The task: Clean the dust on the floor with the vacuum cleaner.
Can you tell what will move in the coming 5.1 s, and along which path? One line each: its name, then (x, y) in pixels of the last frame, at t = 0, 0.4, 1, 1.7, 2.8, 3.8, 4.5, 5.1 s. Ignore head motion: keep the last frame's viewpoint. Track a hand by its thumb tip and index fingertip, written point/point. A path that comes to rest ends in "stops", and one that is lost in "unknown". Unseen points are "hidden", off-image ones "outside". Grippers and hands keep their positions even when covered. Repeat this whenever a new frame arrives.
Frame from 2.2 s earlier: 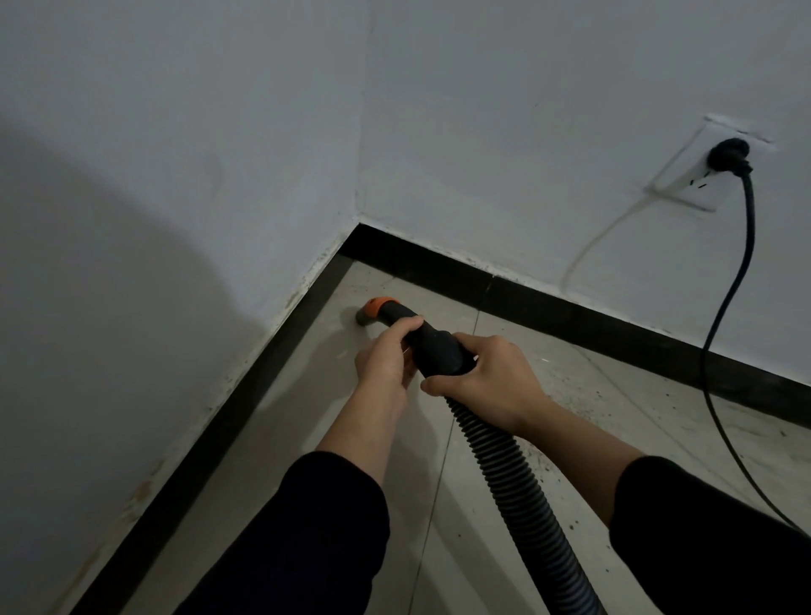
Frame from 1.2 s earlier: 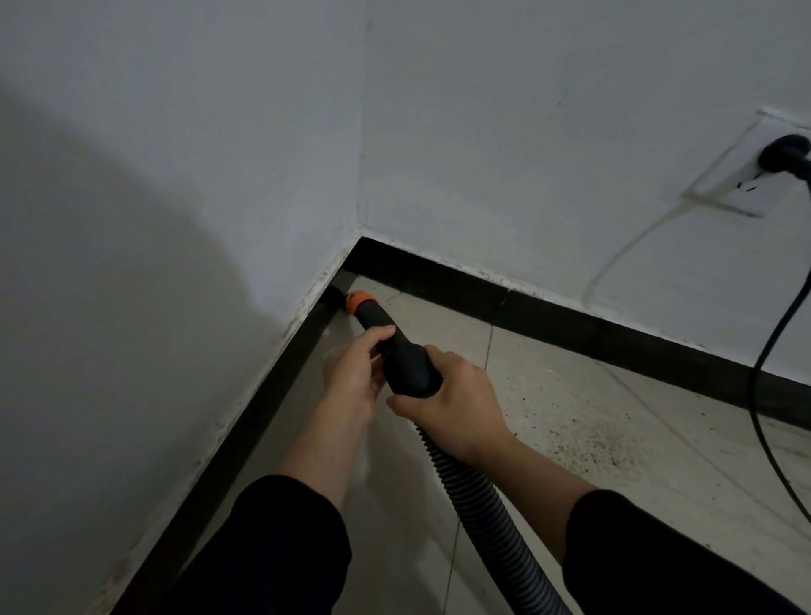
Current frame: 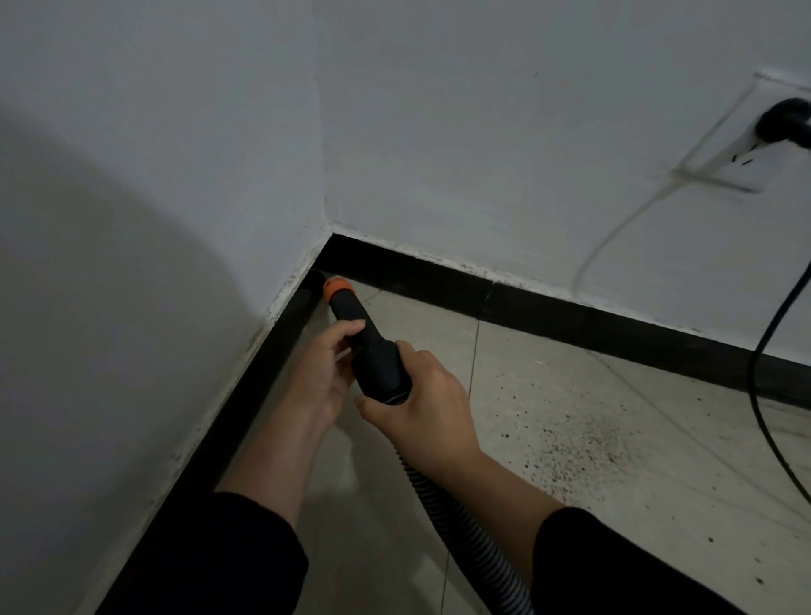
black vacuum hose with orange-tipped nozzle: (379, 366) (382, 365) (384, 379) (421, 380) (453, 447) (536, 463) (559, 560) outside
left hand: (363, 326)/(368, 322) (369, 324)/(373, 324) (371, 336)/(377, 336) (415, 340)/(418, 347) (450, 399)/(450, 400) (536, 414)/(538, 417) (553, 498)/(544, 495) (590, 604)/(570, 580)
right hand: (357, 391)/(376, 358) (363, 389)/(384, 354) (364, 399)/(388, 369) (406, 401)/(431, 371) (441, 486)/(471, 440) (521, 491)/(553, 458) (533, 608)/(574, 572) outside

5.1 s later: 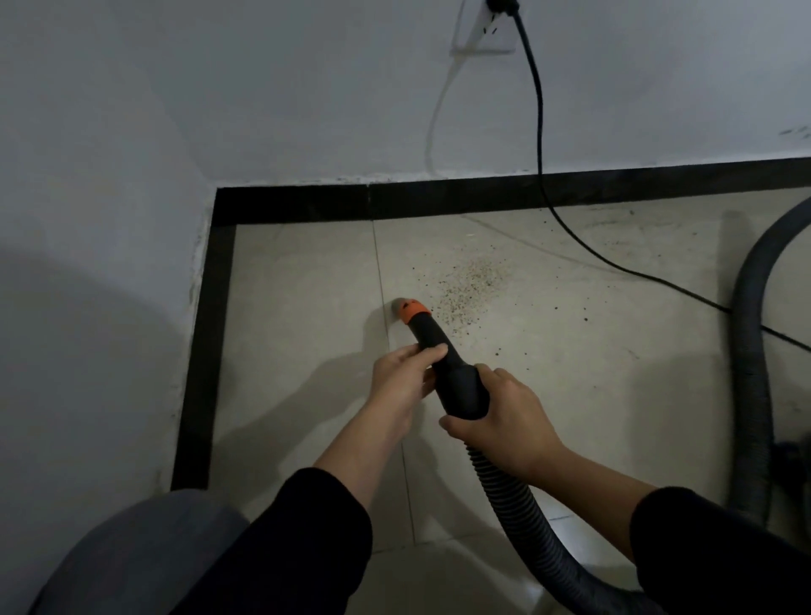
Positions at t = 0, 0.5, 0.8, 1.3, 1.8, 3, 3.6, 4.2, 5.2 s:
black vacuum hose with orange-tipped nozzle: (459, 384) (477, 447) (472, 463) (433, 428) (403, 417) (495, 554) (528, 582) (555, 576) (522, 517)
left hand: (447, 348)/(442, 346) (458, 400)/(454, 395) (450, 415)/(445, 410) (412, 387)/(409, 384) (383, 377)/(380, 378) (474, 479)/(459, 481) (507, 501)/(486, 502) (536, 497)/(515, 499) (508, 446)/(495, 453)
right hand: (441, 415)/(462, 387) (456, 477)/(476, 438) (451, 496)/(469, 448) (420, 459)/(432, 416) (395, 449)/(408, 407) (486, 605)/(520, 563) outside/(556, 588) outside/(577, 580) (504, 567)/(543, 514)

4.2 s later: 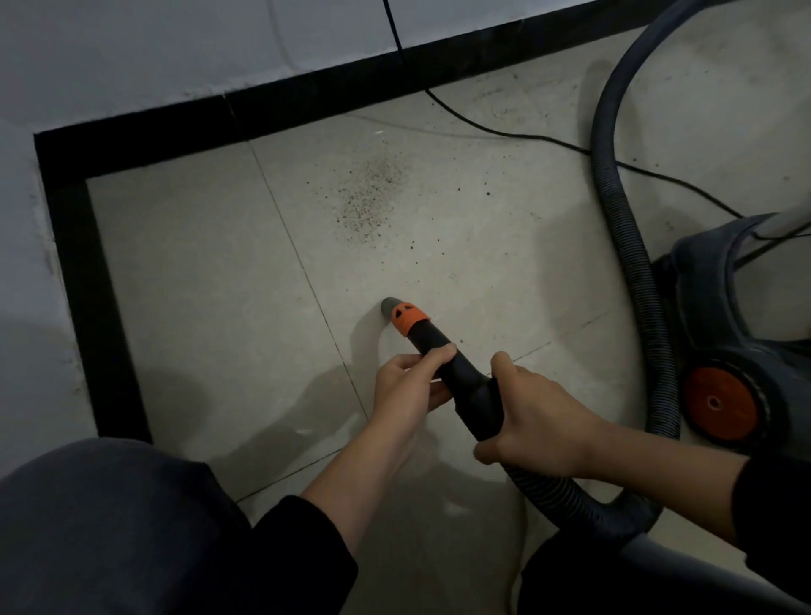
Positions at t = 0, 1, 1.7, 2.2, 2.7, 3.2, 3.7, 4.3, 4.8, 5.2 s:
black vacuum hose with orange-tipped nozzle: (478, 403) (443, 367) (476, 360) (483, 338) (480, 308) (451, 306) (426, 306) (411, 325) (442, 343) (420, 296)
left hand: (454, 349)/(441, 360) (421, 314)/(415, 327) (456, 308)/(451, 321) (463, 286)/(455, 301) (461, 259)/(454, 276) (426, 258)/(423, 274) (397, 260)/(393, 273) (380, 276)/(377, 288) (402, 295)/(402, 304) (394, 250)/(389, 263)
right hand: (467, 448)/(489, 395) (433, 409)/(456, 356) (462, 400)/(490, 351) (469, 368)/(492, 337) (468, 338)/(491, 310) (439, 337)/(459, 306) (416, 339)/(432, 306) (401, 358)/(416, 320) (432, 376)/(451, 340) (403, 326)/(425, 293)

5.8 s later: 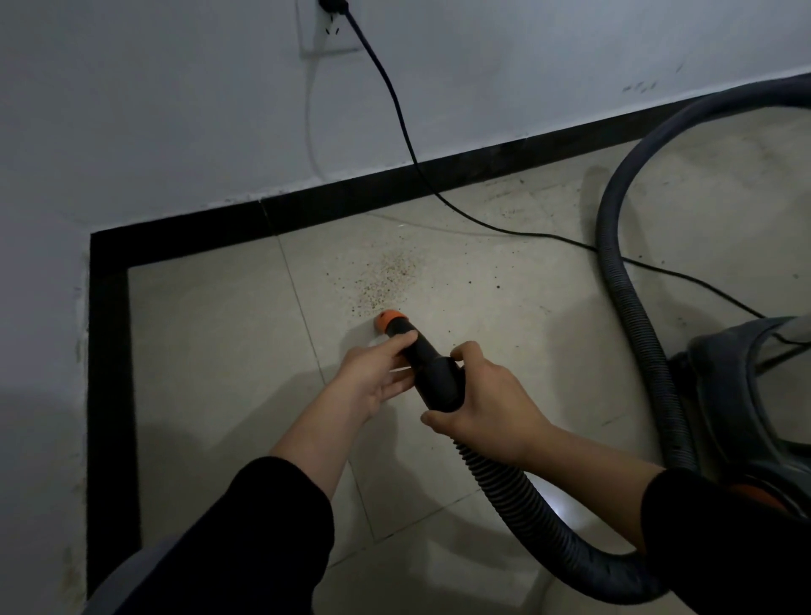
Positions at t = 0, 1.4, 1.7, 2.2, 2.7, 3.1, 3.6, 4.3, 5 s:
black vacuum hose with orange-tipped nozzle: (440, 382) (418, 350) (428, 343) (457, 333) (486, 319) (474, 301) (443, 303) (400, 308) (407, 300)
left hand: (419, 336)/(413, 346) (390, 310)/(384, 323) (406, 308)/(403, 315) (438, 304)/(436, 306) (470, 293)/(468, 296) (457, 278)/(454, 280) (423, 281)/(422, 284) (376, 287)/(375, 289) (389, 276)/(390, 279)
right hand: (421, 411)/(445, 362) (403, 376)/(418, 331) (411, 368)/(429, 328) (442, 353)/(461, 320) (472, 339)/(493, 309) (458, 322)/(478, 290) (427, 324)/(445, 288) (385, 334)/(400, 292) (394, 320)/(410, 290)

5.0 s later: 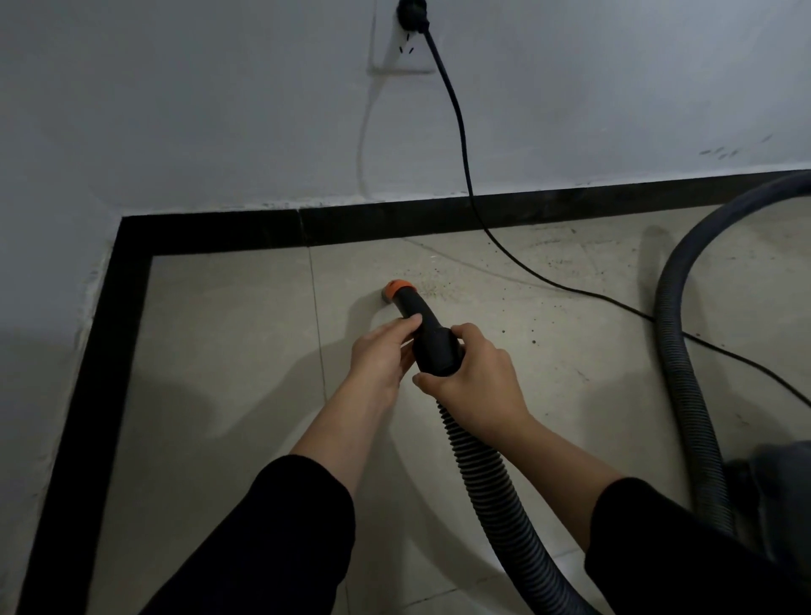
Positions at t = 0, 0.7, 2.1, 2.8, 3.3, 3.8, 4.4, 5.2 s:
black vacuum hose with orange-tipped nozzle: (436, 349) (497, 346) (488, 306) (428, 300) (398, 295) (430, 284) (445, 277) (489, 286)
left hand: (420, 318)/(420, 319) (483, 316)/(476, 319) (476, 281)/(466, 293) (410, 276)/(407, 286) (384, 269)/(384, 280) (422, 259)/(420, 266) (440, 250)/(437, 256) (487, 260)/(481, 270)
right hand: (418, 371)/(442, 339) (478, 366)/(503, 339) (476, 323)/(499, 300) (411, 318)/(432, 284) (384, 311)/(401, 280) (411, 297)/(433, 269) (428, 286)/(450, 261) (468, 295)/(495, 276)

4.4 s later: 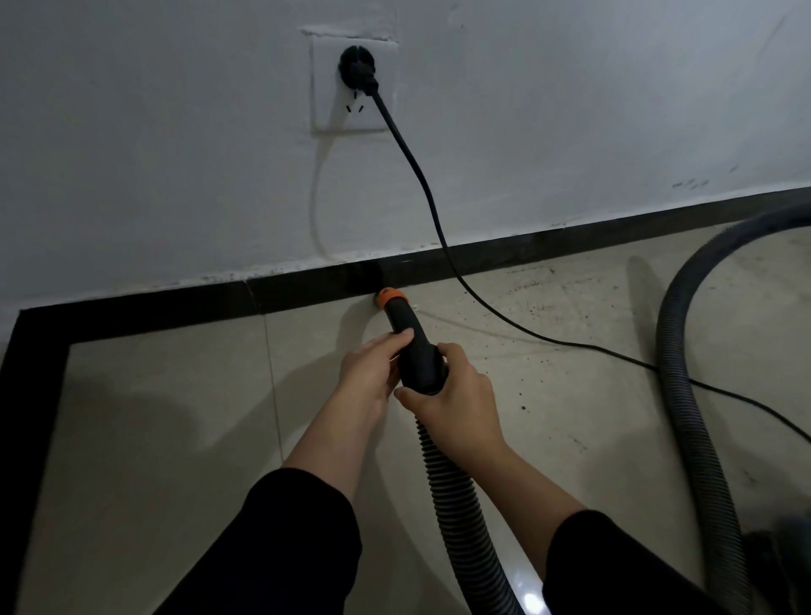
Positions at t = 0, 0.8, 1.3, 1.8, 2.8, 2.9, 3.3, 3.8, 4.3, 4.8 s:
black vacuum hose with orange-tipped nozzle: (421, 365) (473, 379) (456, 397) (461, 418) (545, 477) (552, 512) outside outside outside outside
left hand: (413, 332)/(410, 333) (468, 346)/(462, 351) (444, 362)/(444, 369) (446, 371)/(442, 386) (529, 419)/(518, 431) (536, 449)/(524, 463) (564, 542)/(557, 568) outside outside (693, 613)/outside
right hand: (401, 385)/(425, 349) (450, 399)/(480, 373) (432, 426)/(462, 385) (439, 452)/(470, 411) (518, 512)/(555, 465) (525, 554)/(563, 500) outside outside outside outside

